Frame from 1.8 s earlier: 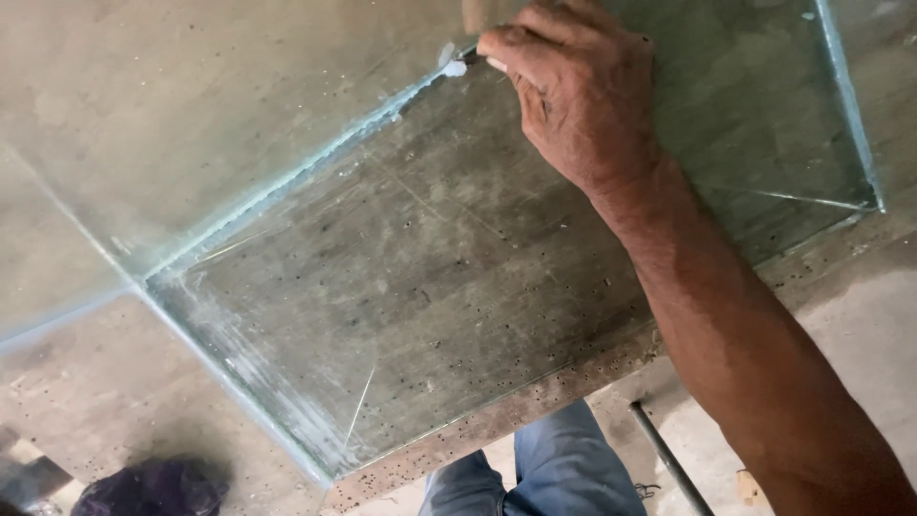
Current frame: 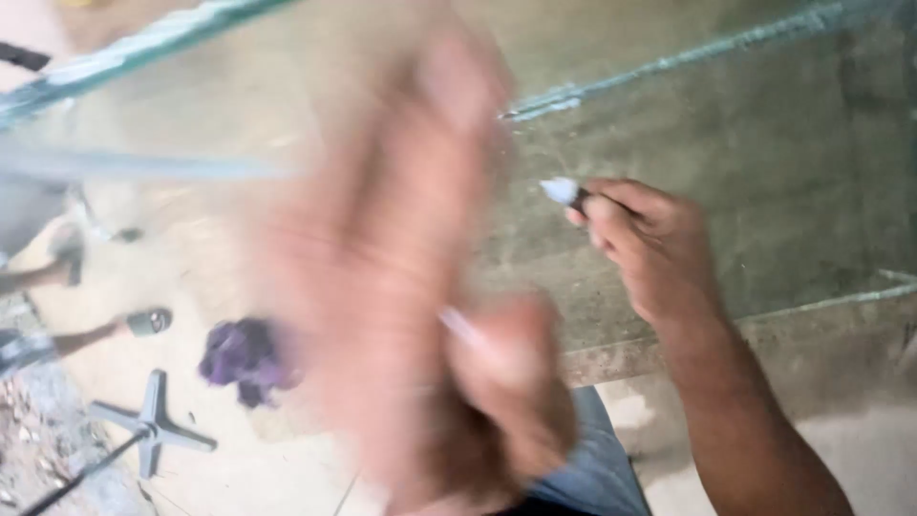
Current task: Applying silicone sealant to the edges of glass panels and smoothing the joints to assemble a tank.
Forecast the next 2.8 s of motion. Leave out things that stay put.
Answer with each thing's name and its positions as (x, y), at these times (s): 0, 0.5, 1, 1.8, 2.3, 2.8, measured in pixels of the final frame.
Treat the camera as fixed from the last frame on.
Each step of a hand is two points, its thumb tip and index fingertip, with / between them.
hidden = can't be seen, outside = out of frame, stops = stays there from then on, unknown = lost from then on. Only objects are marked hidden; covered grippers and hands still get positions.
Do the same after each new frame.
small metal scraper blade: (576, 198) hidden hidden (268, 435) (254, 340) (277, 333)
crumpled purple rag: (246, 358) (246, 358) (246, 358) (246, 363) (266, 329) (248, 353)

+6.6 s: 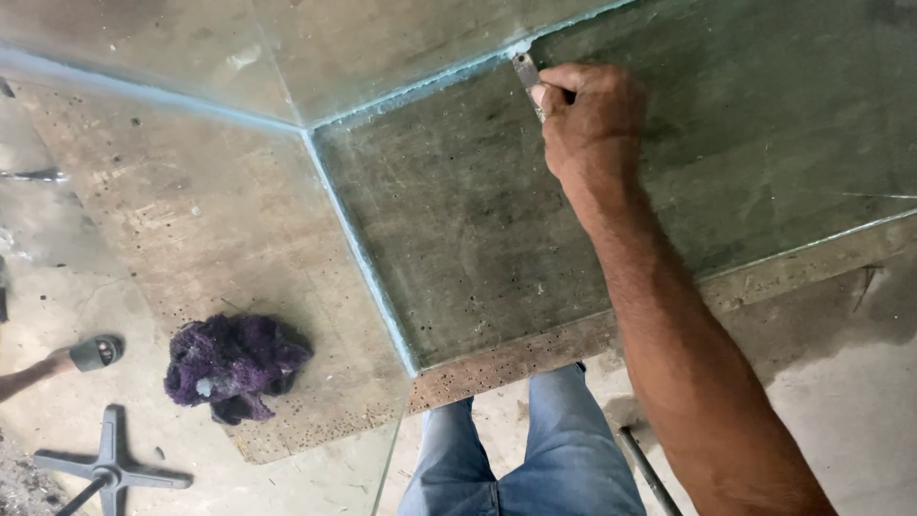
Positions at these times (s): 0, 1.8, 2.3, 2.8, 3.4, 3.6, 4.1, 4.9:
small metal scraper blade: (527, 73) (501, 172) outside (269, 381) (285, 411) (382, 461) (664, 160) (613, 8)
crumpled purple rag: (234, 364) (234, 364) (234, 364) (220, 373) (238, 358) (255, 360) stops
right hand: (538, 90)/(536, 79) (524, 193)/(521, 174) outside (278, 391)/(277, 380) (299, 422)/(297, 413) (409, 468)/(400, 453) (696, 168)/(688, 155) (641, 7)/(645, 7)

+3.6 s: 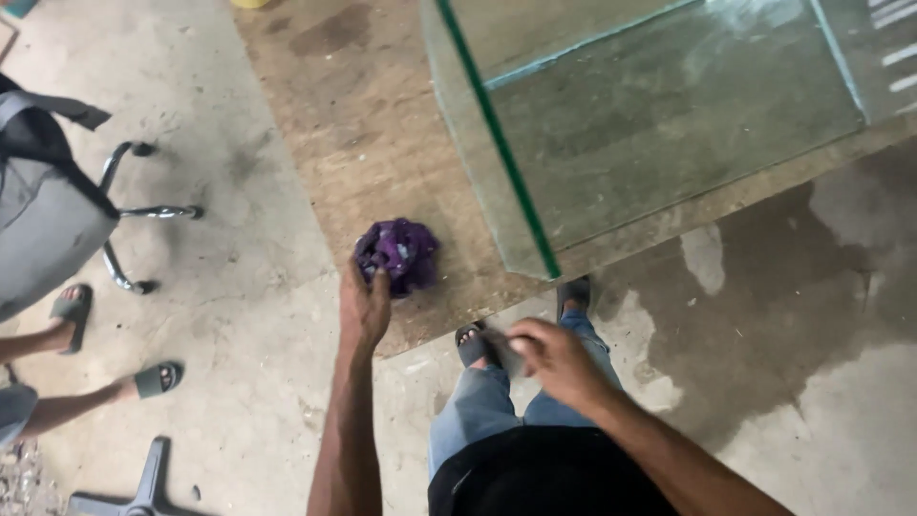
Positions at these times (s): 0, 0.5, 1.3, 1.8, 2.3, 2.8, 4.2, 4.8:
small metal scraper blade: (496, 337) (676, 102) (629, 31) (617, 34) (603, 37) (599, 36) (565, 48) (537, 59)
left hand: (379, 271)/(366, 254) (450, 300)/(409, 257) (531, 249)/(490, 232) (527, 251)/(490, 233) (535, 247)/(494, 227) (407, 182)/(407, 149) (424, 77)/(443, 63) (422, 79)/(440, 63)
right hand: (518, 337)/(508, 331) (697, 103)/(690, 97) (646, 29)/(649, 28) (637, 29)/(640, 34) (618, 31)/(620, 34) (616, 33)/(613, 34) (584, 39)/(583, 47) (552, 47)/(553, 53)

